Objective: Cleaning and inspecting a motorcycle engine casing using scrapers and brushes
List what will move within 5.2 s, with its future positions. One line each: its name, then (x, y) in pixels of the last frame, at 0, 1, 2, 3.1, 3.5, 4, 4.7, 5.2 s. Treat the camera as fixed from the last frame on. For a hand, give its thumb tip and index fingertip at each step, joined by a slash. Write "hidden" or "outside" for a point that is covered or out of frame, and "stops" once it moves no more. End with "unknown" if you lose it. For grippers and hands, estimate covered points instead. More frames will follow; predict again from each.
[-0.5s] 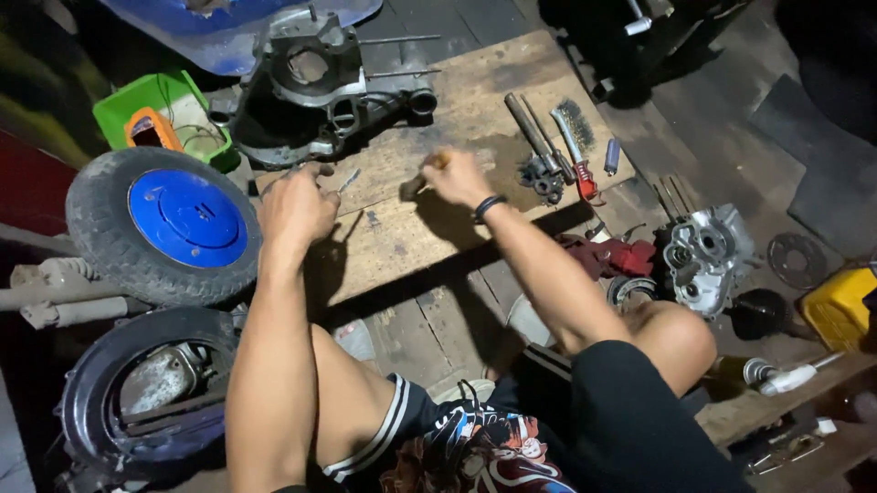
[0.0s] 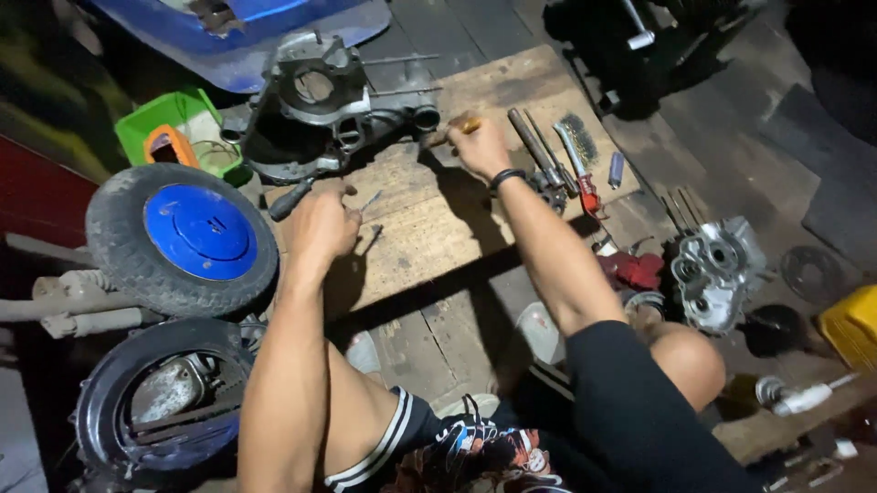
gray metal engine casing with long studs: (326, 112) (326, 112) (326, 112) (326, 112) (326, 112) (330, 99) (373, 106) (376, 93)
yellow-handled paintbrush: (455, 131) (562, 127) (577, 145) (578, 149) (575, 139) (578, 149) (582, 165) (582, 165)
thin metal scraper blade: (367, 204) (445, 215) stops
left hand: (352, 213)/(350, 197) (434, 208)/(437, 209) (399, 183)/(392, 174) (420, 127)/(423, 64) (414, 83)/(426, 54) (406, 51)/(409, 41) (381, 64)/(395, 26) (442, 82)/(445, 73)
right hand: (449, 135)/(455, 137) (558, 127)/(559, 115) (567, 163)/(573, 135) (579, 156)/(590, 144) (563, 148)/(572, 136) (540, 138)/(540, 123) (497, 143)/(508, 90) (496, 99)/(502, 112)

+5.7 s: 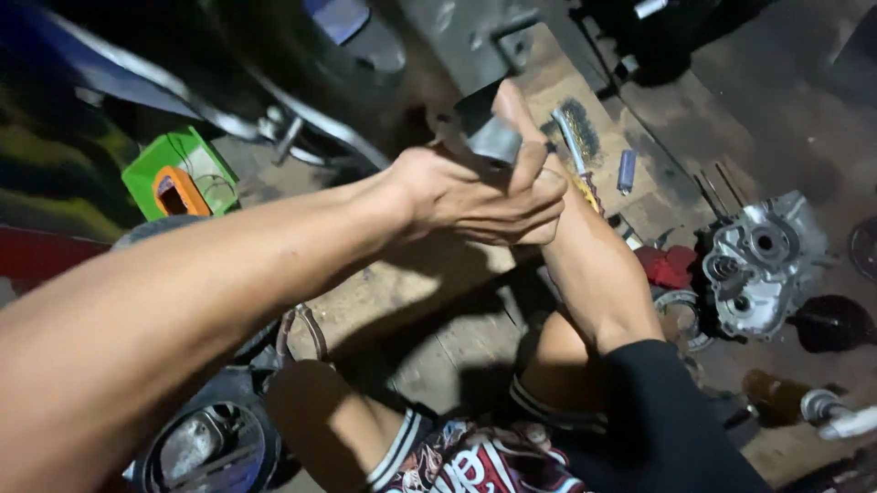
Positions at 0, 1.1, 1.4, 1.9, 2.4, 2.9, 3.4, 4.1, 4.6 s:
gray metal engine casing with long studs: (322, 75) (300, 62) (320, 114) (344, 143) (313, 137) (281, 142) (285, 160) (289, 176) (237, 174)
left hand: (471, 144)/(494, 139) (510, 133)/(533, 144) (344, 121)/(344, 111) (296, 133)/(276, 109) (233, 119)/(181, 91) (219, 130)/(149, 81) (233, 226)/(233, 198) (211, 245)/(224, 221) (159, 258)/(173, 236)
right hand: (483, 91)/(484, 100) (600, 94)/(581, 101) (482, 75)/(503, 76) (455, 76)/(477, 68) (421, 107)/(431, 76) (374, 150)/(437, 90) (379, 211)/(401, 150) (358, 260)/(370, 215) (257, 257)/(269, 196)

